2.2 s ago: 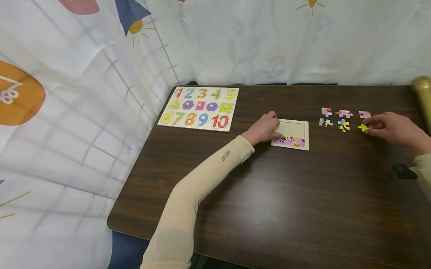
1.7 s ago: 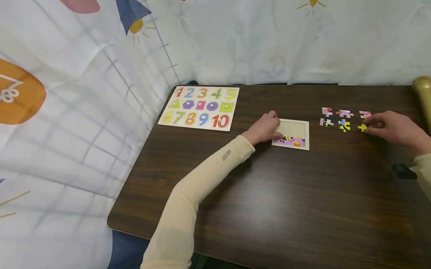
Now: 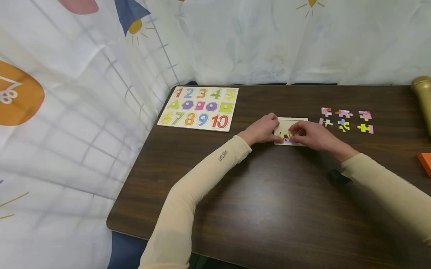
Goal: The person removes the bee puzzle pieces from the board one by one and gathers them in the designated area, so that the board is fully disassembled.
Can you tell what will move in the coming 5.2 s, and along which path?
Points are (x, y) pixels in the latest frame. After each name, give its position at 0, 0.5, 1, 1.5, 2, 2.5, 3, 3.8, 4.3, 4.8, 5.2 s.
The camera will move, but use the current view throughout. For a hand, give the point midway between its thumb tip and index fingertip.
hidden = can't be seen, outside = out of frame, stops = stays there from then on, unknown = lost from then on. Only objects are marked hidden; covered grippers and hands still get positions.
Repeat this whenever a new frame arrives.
pink corner jigsaw piece with yellow patch: (282, 137) (282, 136) (283, 136) (281, 136) (281, 136) (285, 133) (287, 133) (286, 135) (287, 136) (290, 134) (305, 134)
right hand: (285, 136) (278, 136) (278, 136) (276, 135) (277, 136) (283, 129) (283, 132) (281, 137) (282, 137) (285, 136) (300, 135)

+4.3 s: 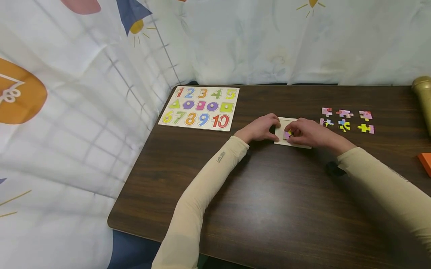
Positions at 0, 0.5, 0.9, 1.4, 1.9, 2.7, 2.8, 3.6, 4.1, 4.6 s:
pink corner jigsaw piece with yellow patch: (288, 135) (291, 134) (305, 134) (324, 136) (326, 136) (324, 135) (324, 136) hidden hidden hidden
right hand: (282, 137) (285, 136) (301, 135) (319, 138) (321, 137) (320, 137) (320, 137) (295, 136) (289, 137) (288, 139)

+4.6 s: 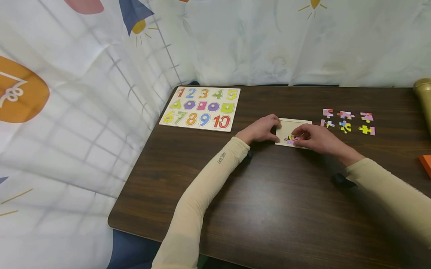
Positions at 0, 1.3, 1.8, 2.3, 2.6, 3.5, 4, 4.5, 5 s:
pink jigsaw piece with bee stripes: (292, 140) (291, 140) (293, 140) (293, 139) (294, 139) (302, 138) (328, 139) (348, 141) (346, 141)
right hand: (289, 140) (289, 138) (289, 135) (287, 141) (288, 140) (298, 139) (323, 138) (345, 140) (344, 140)

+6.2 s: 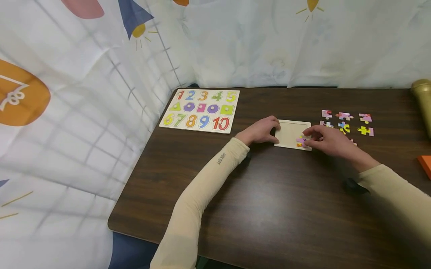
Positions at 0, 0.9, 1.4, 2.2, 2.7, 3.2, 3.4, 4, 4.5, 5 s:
pink jigsaw piece with orange honey pot: (302, 143) (301, 143) (301, 143) (301, 142) (300, 142) (305, 142) (315, 142) (366, 146) (367, 146) hidden
right hand: (299, 140) (299, 142) (298, 142) (296, 143) (295, 143) (299, 143) (309, 142) (360, 145) (362, 146) unknown

